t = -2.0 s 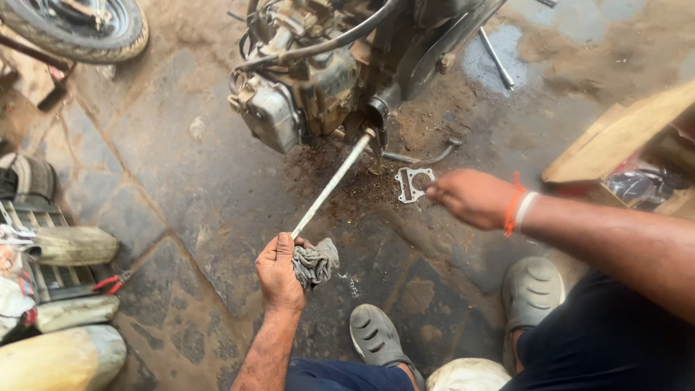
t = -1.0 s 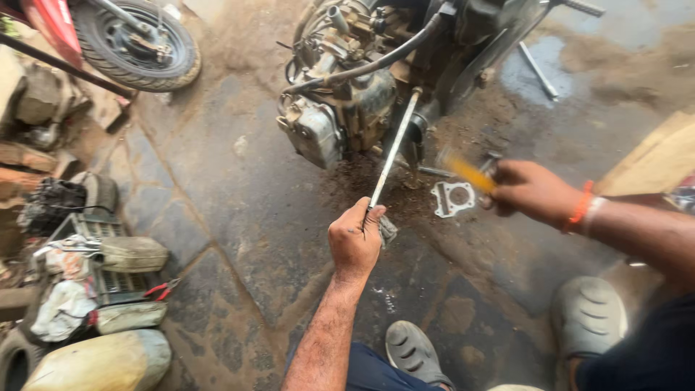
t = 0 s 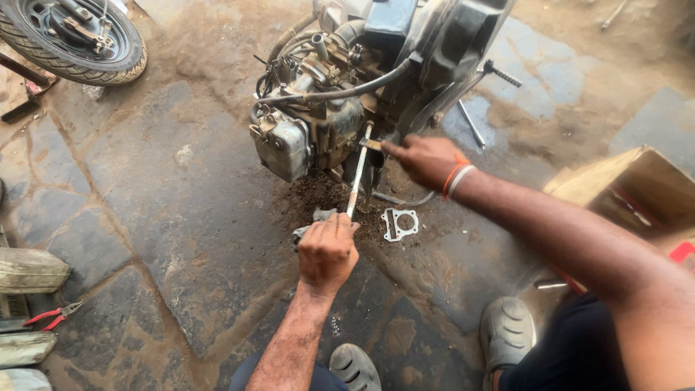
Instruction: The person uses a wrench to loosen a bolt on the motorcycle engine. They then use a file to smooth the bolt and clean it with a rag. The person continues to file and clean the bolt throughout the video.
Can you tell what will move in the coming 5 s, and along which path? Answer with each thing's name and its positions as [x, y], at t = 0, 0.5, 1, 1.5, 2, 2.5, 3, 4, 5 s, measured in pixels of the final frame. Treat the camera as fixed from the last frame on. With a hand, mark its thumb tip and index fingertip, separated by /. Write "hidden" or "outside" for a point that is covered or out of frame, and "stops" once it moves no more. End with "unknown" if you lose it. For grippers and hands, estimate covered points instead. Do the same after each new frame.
long silver bolt: [359, 174] [354, 171] [344, 165] [342, 159] [338, 166] [358, 160] [364, 157] [369, 152] [370, 154]
grey rag: [317, 223] [302, 220] [297, 215] [306, 206] [336, 233] [356, 228] [328, 208] [325, 208] [371, 236]
flat yellow file blade: [375, 146] [349, 185] [365, 143] [354, 135] [342, 147] [364, 139] [381, 126] [381, 106] [375, 118]
left hand: [355, 217]/[345, 211] [339, 222]/[331, 214] [335, 216]/[325, 211] [336, 216]/[327, 207] [317, 210]/[324, 208] [351, 212]/[342, 199] [357, 214]/[346, 200] [352, 216]/[351, 203] [364, 215]/[359, 202]
right hand: [409, 157]/[382, 149] [385, 173]/[350, 170] [378, 153]/[356, 137] [374, 151]/[351, 127] [358, 167]/[344, 139] [378, 160]/[367, 134] [396, 143]/[381, 119] [390, 118]/[375, 111] [393, 137]/[381, 128]

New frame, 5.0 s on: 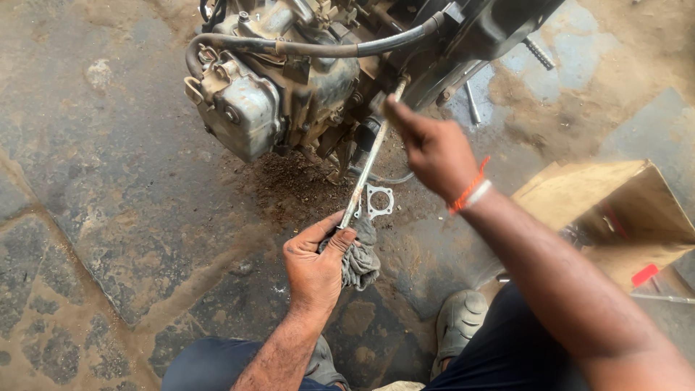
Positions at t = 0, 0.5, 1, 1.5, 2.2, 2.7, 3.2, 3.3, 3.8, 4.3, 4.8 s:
flat yellow file blade: [384, 104] [366, 144] [391, 100] [356, 161] [369, 134] [381, 118] [382, 118] [394, 92] [348, 184] [389, 135] [359, 190]
right hand: [403, 135]/[389, 118] [394, 154]/[371, 135] [402, 133]/[389, 109] [381, 160]/[359, 140] [399, 154]/[375, 133] [412, 146]/[383, 113] [408, 140]/[380, 119] [413, 135]/[395, 101] [389, 183]/[351, 166] [393, 170]/[376, 138] [372, 190]/[362, 156]

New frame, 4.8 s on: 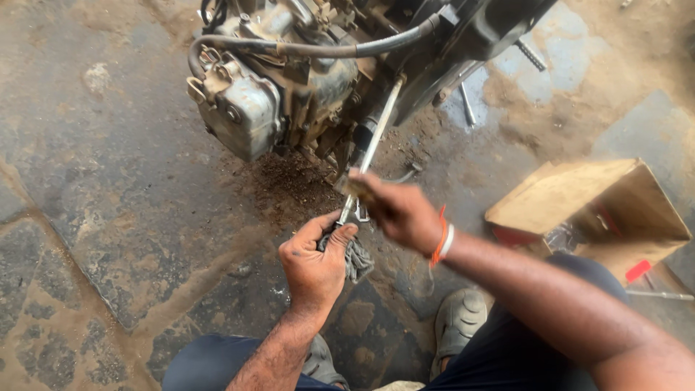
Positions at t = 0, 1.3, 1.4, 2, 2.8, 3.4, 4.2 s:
flat yellow file blade: [357, 190] [347, 190] [357, 164] [364, 161] [364, 161] [371, 155] [359, 168]
right hand: [370, 191]/[360, 157] [377, 198]/[349, 166] [383, 196]/[355, 164] [375, 190]/[362, 153] [386, 194]/[346, 160] [380, 184]/[355, 149] [374, 197]/[359, 163]

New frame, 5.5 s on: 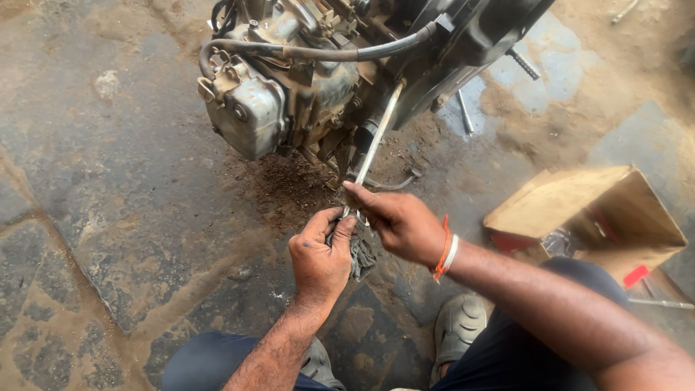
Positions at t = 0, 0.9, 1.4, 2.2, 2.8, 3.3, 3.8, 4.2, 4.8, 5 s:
flat yellow file blade: [346, 195] [347, 185] [349, 186] [356, 177] [352, 196] [363, 169] [370, 150] [358, 185] [357, 187] [363, 174]
left hand: [352, 215]/[347, 210] [351, 214]/[348, 207] [348, 211]/[353, 213] [351, 217]/[356, 212] [347, 214]/[357, 212] [345, 210]/[360, 214] [343, 209]/[359, 212] [339, 207]/[361, 219] [346, 210]/[364, 218] [349, 213]/[365, 214]
right hand: [380, 199]/[350, 164] [374, 200]/[351, 170] [377, 194]/[355, 158] [379, 187]/[358, 158] [373, 196]/[353, 165] [383, 187]/[368, 154] [380, 187]/[366, 151] [379, 192]/[356, 154] [377, 192]/[360, 158] [378, 188]/[362, 155]

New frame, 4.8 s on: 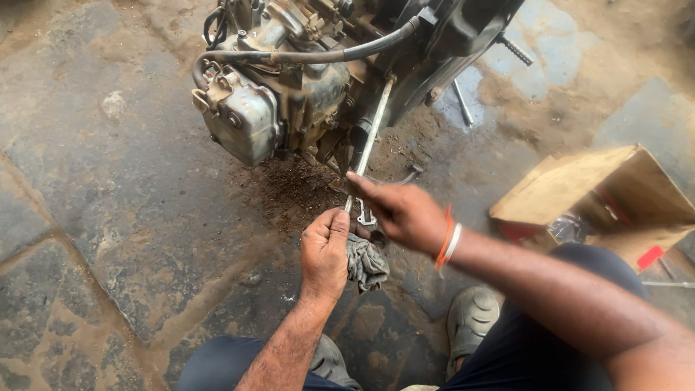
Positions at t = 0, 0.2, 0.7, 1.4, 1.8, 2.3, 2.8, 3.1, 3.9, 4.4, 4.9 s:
flat yellow file blade: [353, 187] [358, 173] [368, 147] [350, 198] [363, 158] [350, 184] [358, 172] [359, 167] [362, 161] [373, 145] [355, 179]
left hand: [343, 210]/[362, 217] [347, 212]/[363, 213] [342, 207]/[362, 214] [339, 206]/[360, 215] [355, 214]/[363, 214] stops
right hand: [373, 190]/[353, 158] [374, 186]/[356, 156] [379, 179]/[361, 149] [374, 202]/[348, 170] [384, 190]/[360, 159] [379, 190]/[353, 160] [377, 183]/[359, 150] [382, 180]/[358, 152] [377, 180]/[364, 148] [381, 181]/[362, 153] [377, 192]/[358, 163]

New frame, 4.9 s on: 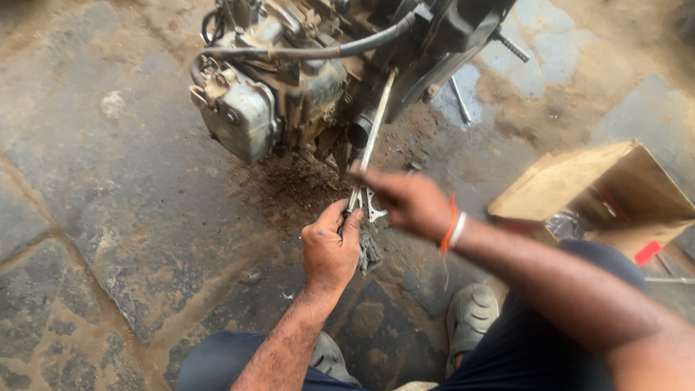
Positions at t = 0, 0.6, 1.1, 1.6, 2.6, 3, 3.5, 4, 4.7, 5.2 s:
flat yellow file blade: [353, 178] [359, 172] [351, 195] [374, 143] [361, 159] [359, 156] [357, 170] [356, 180] [356, 190] [371, 158]
left hand: [358, 212]/[357, 204] [357, 213]/[352, 201] [357, 216]/[352, 206] [365, 218]/[358, 207] [359, 216]/[360, 207] [357, 216]/[360, 211] [364, 219]/[362, 212] [368, 220]/[364, 214] [369, 219]/[346, 207] [368, 225]/[342, 210]
right hand: [375, 191]/[356, 162] [379, 190]/[358, 161] [378, 192]/[351, 164] [388, 167]/[377, 134] [375, 184]/[355, 157] [380, 176]/[355, 150] [382, 192]/[353, 163] [379, 183]/[353, 161] [385, 202]/[353, 175] [387, 194]/[363, 153]

